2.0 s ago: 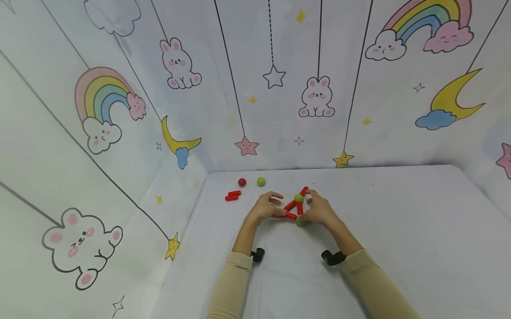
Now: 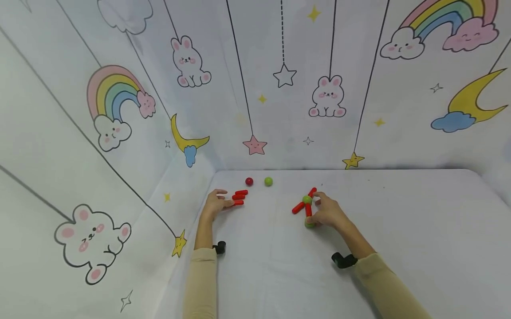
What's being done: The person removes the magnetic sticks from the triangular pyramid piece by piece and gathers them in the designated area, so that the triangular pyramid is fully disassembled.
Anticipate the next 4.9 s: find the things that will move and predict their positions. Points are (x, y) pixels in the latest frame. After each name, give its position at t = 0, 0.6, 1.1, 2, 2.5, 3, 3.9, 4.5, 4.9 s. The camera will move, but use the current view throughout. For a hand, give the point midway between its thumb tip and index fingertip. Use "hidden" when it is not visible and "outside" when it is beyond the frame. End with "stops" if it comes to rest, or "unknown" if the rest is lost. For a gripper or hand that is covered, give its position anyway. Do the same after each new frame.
left hand: (231, 197) (230, 198) (231, 198) (232, 196) (235, 191) (269, 193) (296, 207) (291, 198) (290, 198)
right hand: (312, 209) (311, 209) (311, 210) (308, 193) (304, 195) (306, 195) (304, 197) stops

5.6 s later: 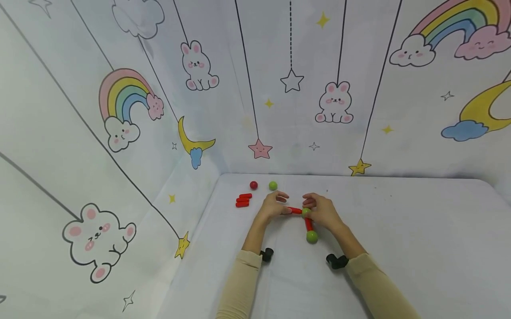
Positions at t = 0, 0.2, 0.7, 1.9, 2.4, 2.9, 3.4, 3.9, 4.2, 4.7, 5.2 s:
red magnetic stick: (295, 211) (294, 211) (293, 210) (257, 207) (242, 207) stops
red magnetic stick: hidden hidden hidden hidden (304, 205) (300, 203) (294, 208) (293, 208) (292, 212) stops
green magnetic ball: (311, 237) (311, 237) (310, 237) (314, 236) (315, 236) (320, 233) (325, 225) (329, 218) (332, 213) hidden hidden
left hand: (291, 204) (290, 205) (289, 205) (251, 201) (236, 202) (235, 203) (234, 203) (234, 202) (233, 199) (258, 195) (285, 206)

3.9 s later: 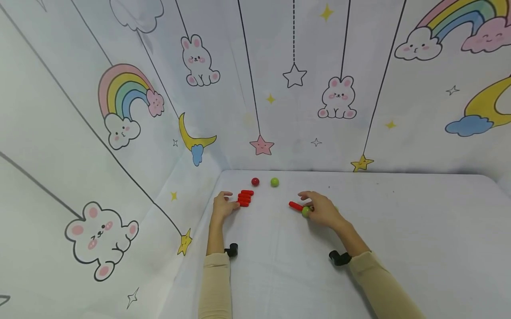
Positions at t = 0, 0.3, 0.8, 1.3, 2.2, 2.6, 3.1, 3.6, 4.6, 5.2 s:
red magnetic stick: (295, 206) (294, 210) (296, 211) (295, 211) (296, 213) (292, 214) (291, 215) (282, 209) (243, 205) (242, 207)
left hand: (236, 199) (235, 196) (260, 193) (287, 204) (292, 205) (289, 204) (287, 203) (278, 199) (236, 199) (236, 201)
right hand: (305, 204) (303, 205) (301, 207) (301, 208) (301, 209) (299, 211) (297, 213) (299, 212) (308, 212) (308, 209)

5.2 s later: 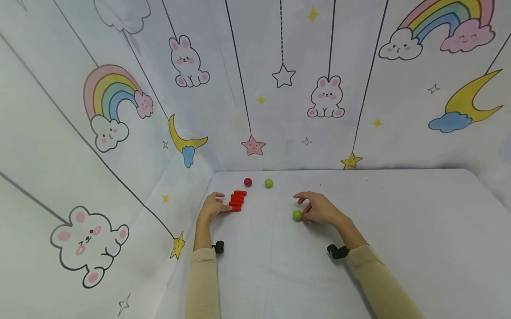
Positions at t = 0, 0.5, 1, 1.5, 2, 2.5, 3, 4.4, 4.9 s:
green magnetic ball: (297, 215) (296, 215) (295, 217) (295, 217) (293, 216) (281, 201) (279, 187) stops
left hand: (228, 202) (242, 195) (290, 205) (298, 211) (295, 209) (282, 195) (281, 183) (281, 179) (277, 180)
right hand: (300, 208) (300, 205) (304, 211) (301, 212) (301, 212) (303, 212) (303, 214) (317, 212) (317, 211)

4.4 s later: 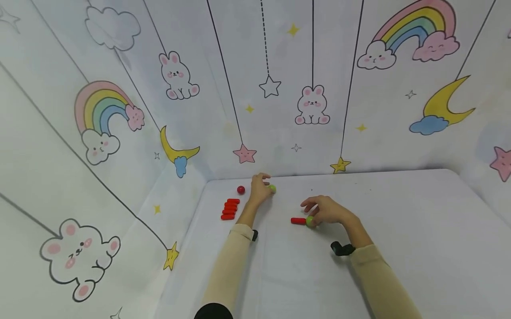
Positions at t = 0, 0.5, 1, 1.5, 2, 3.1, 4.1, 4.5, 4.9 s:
red magnetic stick: (299, 221) (298, 222) (289, 221) (287, 220) (286, 221) (271, 219) (228, 218) stops
green magnetic ball: (311, 222) (310, 220) (302, 221) (297, 222) stops
left hand: (273, 184) (268, 186) (284, 210) (283, 214) (282, 214) (266, 210) (223, 210) (220, 213) (220, 214)
right hand: (308, 216) (308, 215) (300, 215) (296, 217) stops

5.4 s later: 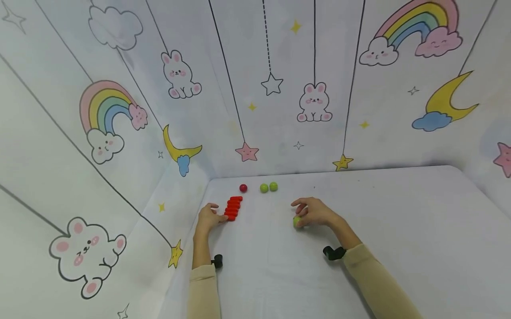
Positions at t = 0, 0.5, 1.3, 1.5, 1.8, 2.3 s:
green magnetic ball: (297, 222) (297, 221) (290, 197) (289, 191) (289, 187) hidden
right hand: (296, 217) (296, 216) (291, 193) (290, 188) (289, 184) unknown

